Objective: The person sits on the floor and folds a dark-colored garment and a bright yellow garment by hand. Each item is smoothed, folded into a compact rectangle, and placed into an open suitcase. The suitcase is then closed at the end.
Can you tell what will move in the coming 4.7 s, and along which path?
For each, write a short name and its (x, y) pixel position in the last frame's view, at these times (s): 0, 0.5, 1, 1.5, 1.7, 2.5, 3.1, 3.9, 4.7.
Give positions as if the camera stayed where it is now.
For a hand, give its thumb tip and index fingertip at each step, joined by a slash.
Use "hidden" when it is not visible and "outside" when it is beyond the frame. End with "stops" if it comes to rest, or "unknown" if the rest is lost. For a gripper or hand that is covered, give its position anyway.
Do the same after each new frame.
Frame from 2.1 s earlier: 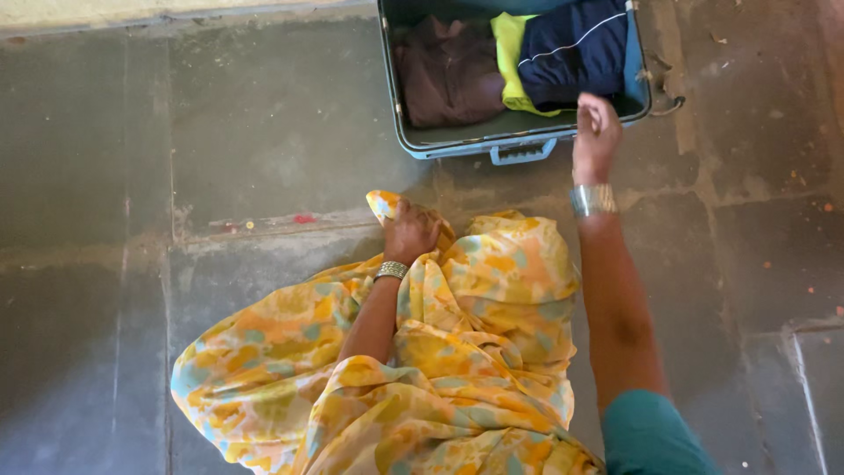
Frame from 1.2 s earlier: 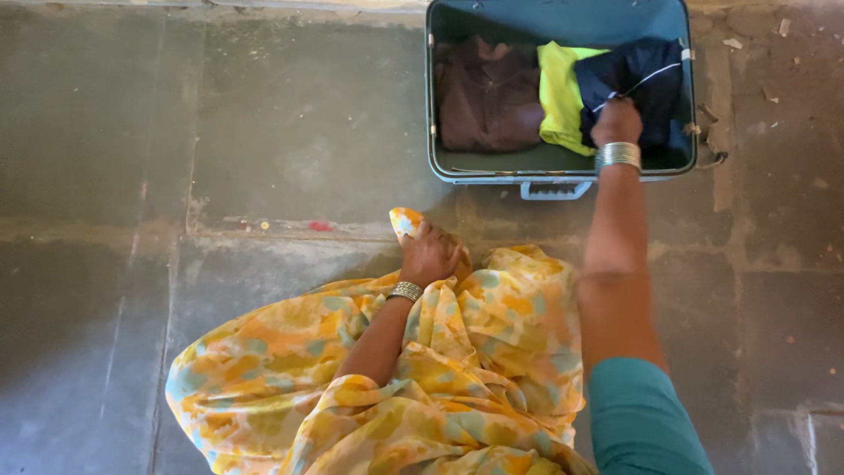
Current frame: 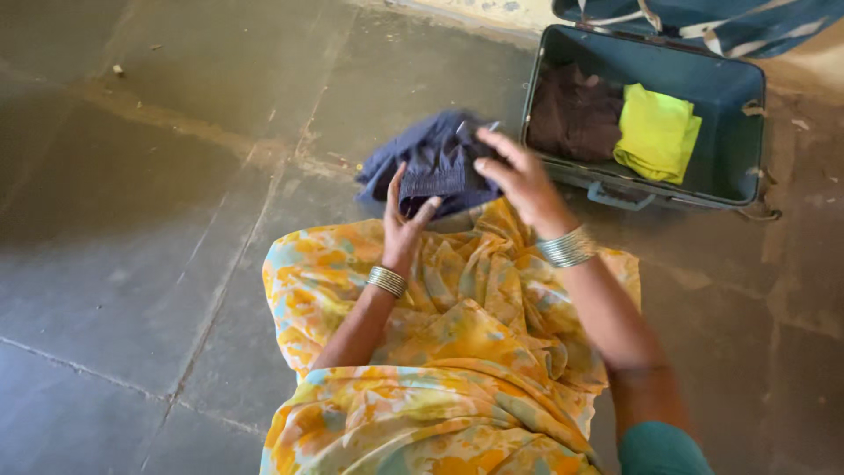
navy shorts with white piping: (433, 161) (415, 191) (411, 191) (413, 195) (422, 199) (424, 199) (424, 184) (437, 141) (433, 148)
left hand: (434, 208)/(405, 174) (400, 210)/(388, 184) (436, 229)/(416, 196) (415, 213)/(401, 186) (379, 201)/(355, 185) (394, 208)/(354, 182) (401, 203)/(383, 171) (310, 105)/(346, 73) (318, 99)/(317, 112)
right hand: (477, 164)/(475, 133) (450, 220)/(467, 182) (453, 233)/(457, 189) (458, 233)/(458, 193) (473, 218)/(486, 189) (454, 237)/(451, 224) (493, 188)/(479, 178) (586, 44)/(585, 34) (591, 69)/(601, 60)

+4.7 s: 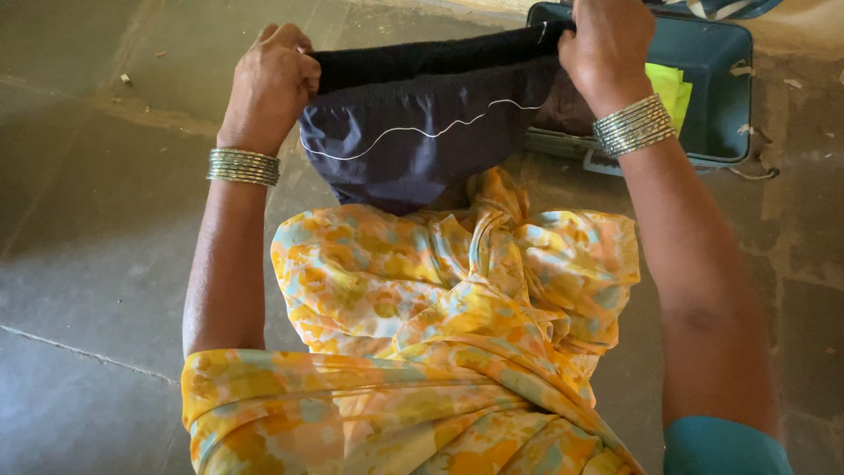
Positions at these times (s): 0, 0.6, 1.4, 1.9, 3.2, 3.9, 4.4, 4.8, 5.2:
navy shorts with white piping: (422, 119) (366, 124) (394, 170) (428, 178) hidden (355, 152) (339, 153) (349, 152) (388, 141)
left hand: (307, 78)/(308, 90) (217, 73)/(224, 74) (379, 219)/(379, 202) (461, 229)/(461, 217) unknown
right hand: (570, 31)/(578, 20) (477, 127)/(466, 106) (469, 160)/(467, 144) (434, 152)/(415, 115) (422, 224)/(421, 213) (419, 210)/(416, 198) (393, 173)/(393, 154) (396, 180)/(406, 171) (425, 147)/(425, 150)

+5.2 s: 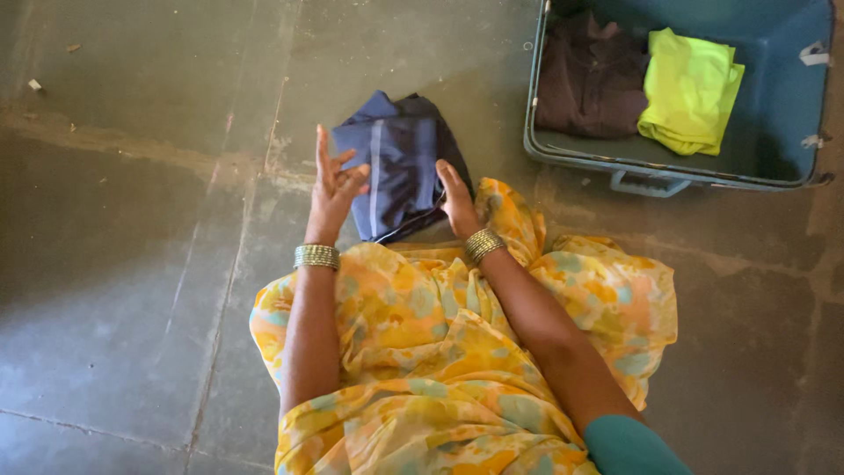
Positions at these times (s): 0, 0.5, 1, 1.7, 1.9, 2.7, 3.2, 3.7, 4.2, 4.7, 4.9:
navy shorts with white piping: (400, 165) (400, 164) (401, 158) (399, 158) (395, 155) (406, 150) (411, 146) (409, 173) stops
left hand: (363, 170)/(313, 131) (351, 170)/(307, 146) (355, 171)/(313, 148) (364, 183)/(327, 156) (366, 184)/(334, 158) (380, 222)/(384, 180) (387, 192)/(374, 180) (364, 175)/(339, 164) (369, 182)/(353, 180) (385, 178)/(380, 187) (388, 179)/(382, 184)
right hand: (442, 166)/(439, 161) (425, 183)/(418, 145) (457, 150)/(465, 134) (446, 150)/(443, 134) (442, 152)/(440, 135) (449, 156)/(447, 144) (423, 204)/(422, 176) (439, 174)/(456, 144) (435, 185)/(463, 145) (429, 188)/(439, 167) (435, 180)/(437, 167)

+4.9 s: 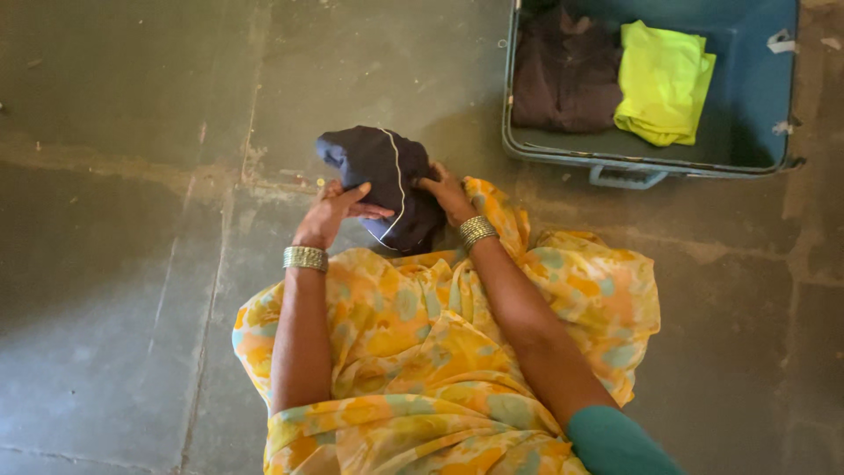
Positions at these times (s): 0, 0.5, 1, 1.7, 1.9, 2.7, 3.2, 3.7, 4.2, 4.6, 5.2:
navy shorts with white piping: (385, 182) (388, 168) (392, 160) (380, 173) (380, 178) (381, 176) (384, 183) (385, 186) (371, 184) (255, 194) (249, 198)
left hand: (366, 184)/(361, 190) (338, 165)/(331, 185) (355, 177)/(351, 170) (348, 182)/(348, 164) (345, 218)/(347, 202) (345, 166)/(349, 167) (350, 179)/(341, 184) (346, 185)/(332, 174) (381, 215)/(398, 185) (278, 195)/(265, 183) (283, 178)/(264, 163)
right hand: (415, 182)/(417, 168) (424, 173)/(422, 142) (419, 181)/(431, 128) (439, 187)/(425, 176) (437, 195)/(423, 182) (417, 187)/(420, 163) (422, 166)/(437, 141) (406, 204)/(398, 176) (414, 191)/(403, 158) (400, 194)/(392, 160) (456, 137)/(456, 109)

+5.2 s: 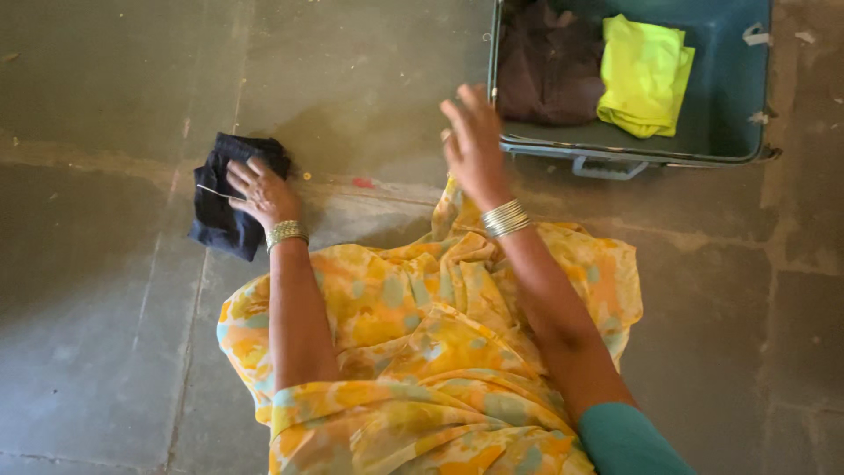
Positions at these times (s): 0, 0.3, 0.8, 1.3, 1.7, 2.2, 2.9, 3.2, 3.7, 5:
neon yellow t-shirt: (645, 77) (645, 77) (648, 66) (613, 53) (435, 195) (368, 187) (402, 106) (402, 106) (401, 109) (395, 103)
left hand: (273, 175)/(253, 160) (369, 231)/(362, 185) (373, 238)/(365, 187) (380, 230)/(365, 182) (365, 202)/(371, 180) (266, 186)/(276, 175) (351, 147)/(330, 136) (368, 169)/(344, 154) (335, 183)/(331, 188) (360, 171)/(358, 152)
right hand: (448, 134)/(449, 105) (563, 84)/(577, 65) (604, 118)/(620, 97) (680, 28)/(691, 6) (470, 127)/(468, 124) (472, 155)/(451, 160) (454, 161)/(447, 139) (439, 180)/(433, 166) (443, 174)/(444, 163) (441, 175)/(444, 170)

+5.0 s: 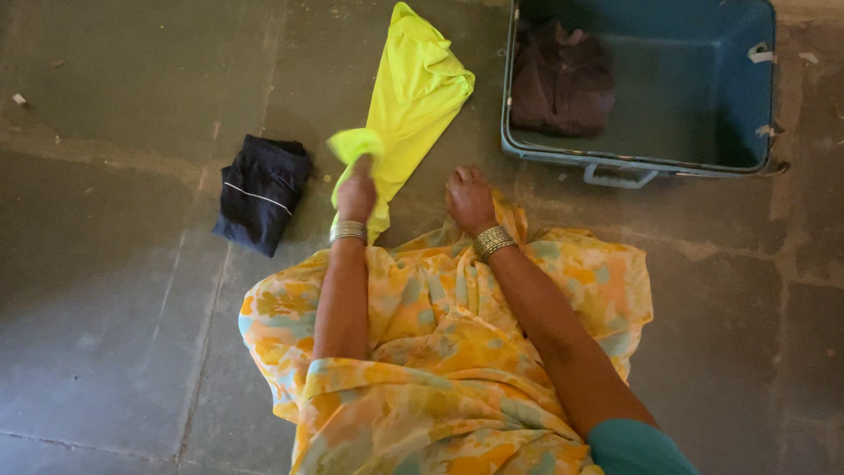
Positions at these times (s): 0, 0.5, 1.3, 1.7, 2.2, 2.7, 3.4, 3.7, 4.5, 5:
neon yellow t-shirt: (406, 116) (417, 122) (421, 137) (426, 150) (431, 241) (486, 285) (481, 284) (504, 291) (499, 295) (498, 296)
left hand: (369, 182)/(367, 163) (421, 208)/(426, 202) (402, 216)/(410, 185) (398, 200)/(406, 178) (403, 263)/(413, 220) (524, 375)/(556, 347) (533, 378)/(555, 362) (535, 377)/(556, 351) (525, 366)/(565, 339) (520, 366)/(562, 333)
right hand: (449, 188)/(453, 183) (459, 183)/(460, 168) (456, 186)/(453, 171) (445, 215)/(445, 193) (453, 249)/(455, 207) (608, 275)/(614, 255) (505, 291)/(494, 274) (612, 268)/(617, 248) (597, 320)/(604, 289) (596, 314)/(597, 295)

